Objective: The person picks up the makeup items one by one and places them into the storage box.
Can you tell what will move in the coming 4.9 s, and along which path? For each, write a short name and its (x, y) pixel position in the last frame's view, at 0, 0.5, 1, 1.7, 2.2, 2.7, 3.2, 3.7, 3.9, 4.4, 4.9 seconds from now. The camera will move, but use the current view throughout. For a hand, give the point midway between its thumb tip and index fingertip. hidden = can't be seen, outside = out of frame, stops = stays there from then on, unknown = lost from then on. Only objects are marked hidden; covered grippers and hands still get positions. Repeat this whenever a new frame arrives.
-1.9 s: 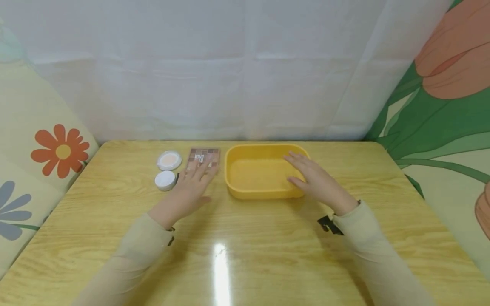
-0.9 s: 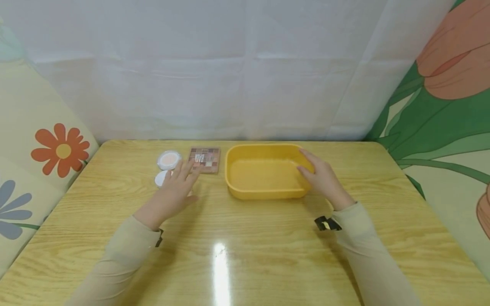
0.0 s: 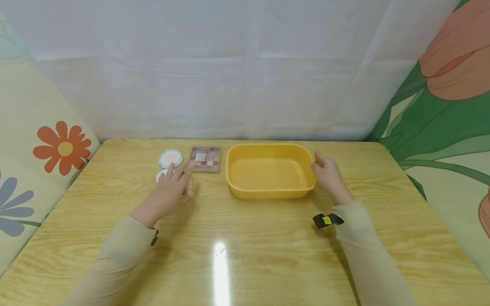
left hand: (194, 182) (191, 178) (191, 170) (196, 163) (202, 162) (202, 164) (206, 165) (211, 168) (212, 168) (208, 162) (203, 155)

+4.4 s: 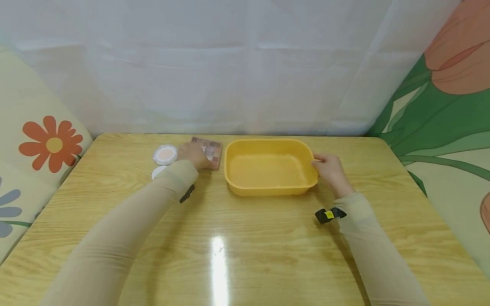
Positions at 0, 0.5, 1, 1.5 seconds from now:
left hand: (205, 159) (200, 152) (199, 150) (192, 146)

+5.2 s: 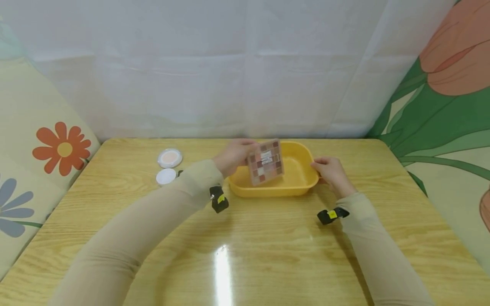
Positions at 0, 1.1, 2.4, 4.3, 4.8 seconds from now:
square eyeshadow palette: (266, 162) (277, 164) (294, 170) hidden (284, 174)
left hand: (261, 147) (270, 149) (283, 162) unknown

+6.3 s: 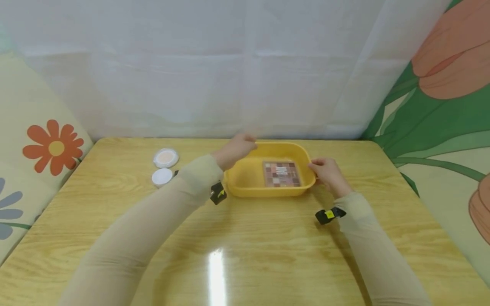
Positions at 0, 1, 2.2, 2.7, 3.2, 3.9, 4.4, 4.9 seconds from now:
left hand: (259, 143) (250, 146) (232, 153) (226, 156) unknown

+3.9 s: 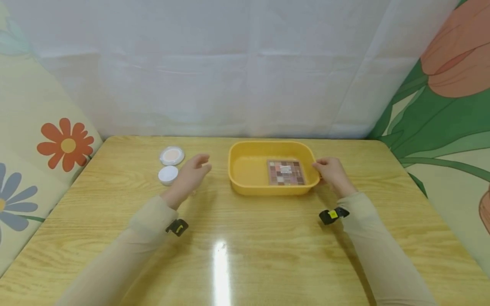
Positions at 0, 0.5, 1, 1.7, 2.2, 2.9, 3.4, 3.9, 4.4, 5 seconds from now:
left hand: (210, 160) (203, 161) (193, 162) (181, 163) (175, 168) (171, 170) (172, 173) (174, 178) (173, 177) (170, 175)

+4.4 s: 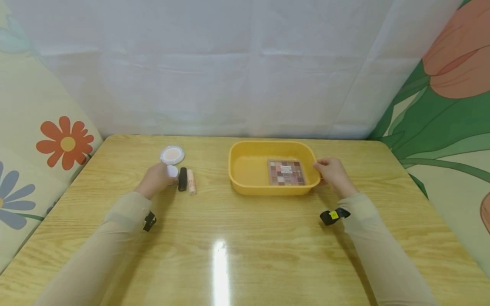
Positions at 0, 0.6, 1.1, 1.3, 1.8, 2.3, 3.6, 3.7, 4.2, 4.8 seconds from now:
round white cosmetic jar: (170, 173) (167, 170) (173, 168) (175, 168) (181, 167) (187, 166) (206, 164) (207, 164) (218, 162) (234, 159)
left hand: (173, 177) (170, 175) (175, 170) (177, 168) (183, 170) (190, 167) (209, 166) (212, 167) (221, 162) (238, 162)

